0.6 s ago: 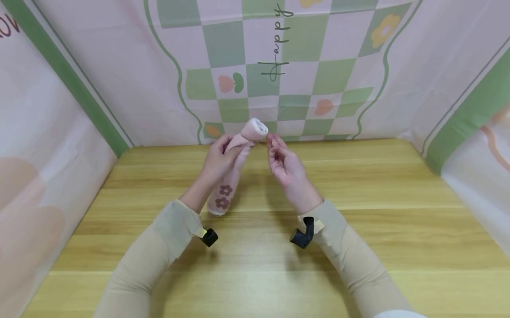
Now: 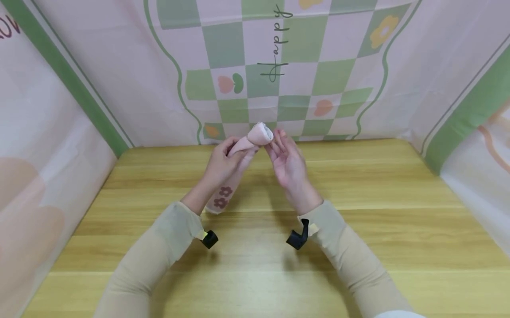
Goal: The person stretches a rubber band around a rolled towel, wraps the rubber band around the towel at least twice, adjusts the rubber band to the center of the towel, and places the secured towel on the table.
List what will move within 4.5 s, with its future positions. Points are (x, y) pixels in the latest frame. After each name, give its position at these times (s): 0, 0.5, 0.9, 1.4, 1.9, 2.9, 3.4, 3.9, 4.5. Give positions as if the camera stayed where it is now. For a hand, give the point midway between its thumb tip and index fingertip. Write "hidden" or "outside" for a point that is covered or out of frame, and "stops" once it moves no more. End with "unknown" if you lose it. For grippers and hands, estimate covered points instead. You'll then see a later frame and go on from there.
rolled pink floral towel: (237, 170) (236, 168) (234, 163) (220, 172) (225, 176) stops
thin brown rubber band: (275, 148) (271, 146) (255, 154) (259, 168) (263, 172) (264, 171) (263, 171) (262, 173) (258, 170)
left hand: (258, 146) (258, 151) (259, 157) (263, 170) (268, 170) stops
right hand: (291, 129) (280, 135) (277, 146) (273, 162) (271, 166) (270, 160) (272, 162) stops

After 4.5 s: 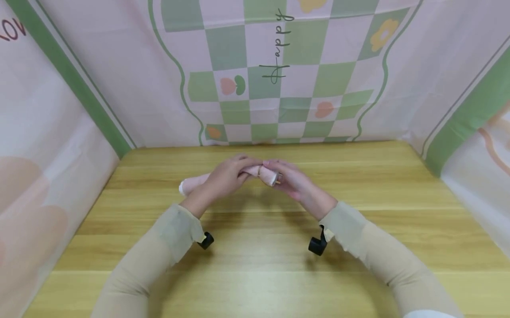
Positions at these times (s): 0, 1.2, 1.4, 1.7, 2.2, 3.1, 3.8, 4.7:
rolled pink floral towel: (229, 178) (240, 181) (241, 181) (242, 187) (242, 192) (244, 197) (246, 198) (249, 201)
thin brown rubber band: (260, 170) (261, 174) (263, 174) (265, 174) (267, 175) (268, 180) (270, 180) hidden
left hand: (269, 168) (270, 178) (271, 174) (270, 168) (277, 180) (277, 182) (279, 181) (276, 188)
right hand: (274, 165) (281, 168) (282, 167) (283, 168) (284, 171) (283, 172) (284, 171) (281, 174)

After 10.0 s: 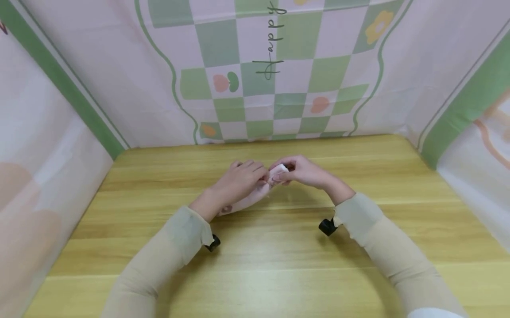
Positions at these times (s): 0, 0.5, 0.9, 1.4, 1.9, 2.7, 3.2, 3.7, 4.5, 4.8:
rolled pink floral towel: (250, 198) (249, 199) (249, 200) (247, 202) (246, 198) (246, 193) (247, 193) (248, 189) (247, 181) (246, 180)
thin brown rubber band: (268, 183) (267, 184) (267, 185) (264, 185) (260, 186) (259, 184) (258, 185) (261, 180) (259, 171) (257, 170)
left hand: (277, 182) (279, 180) (277, 179) (273, 187) (265, 188) (258, 189) (266, 187) (266, 183) (264, 173) (262, 172)
right hand: (283, 174) (279, 172) (280, 171) (278, 173) (280, 170) (284, 166) (282, 166) (286, 163) (282, 165) (279, 164)

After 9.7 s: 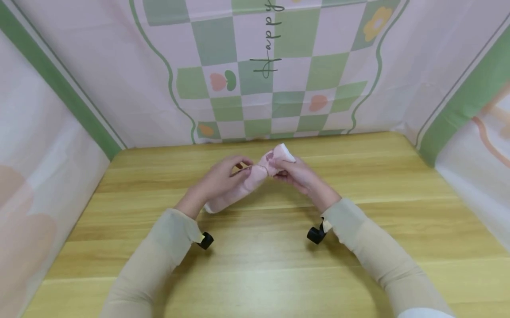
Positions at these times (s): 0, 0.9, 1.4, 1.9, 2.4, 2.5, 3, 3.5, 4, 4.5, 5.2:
rolled pink floral towel: (250, 181) (250, 187) (252, 192) (253, 193) (256, 190) (256, 188) (256, 186) (256, 186) (258, 183) (254, 177) (249, 175)
thin brown rubber band: (262, 169) (263, 174) (265, 180) (267, 178) (264, 181) (264, 179) (263, 179) (263, 179) (262, 176) (259, 172) (255, 172)
left hand: (263, 168) (273, 175) (275, 180) (274, 176) (271, 179) (270, 179) (265, 183) (265, 184) (270, 181) (263, 177) (258, 177)
right hand: (281, 160) (279, 159) (278, 162) (281, 159) (281, 159) (282, 158) (286, 154) (285, 152) (289, 152) (287, 151) (274, 167)

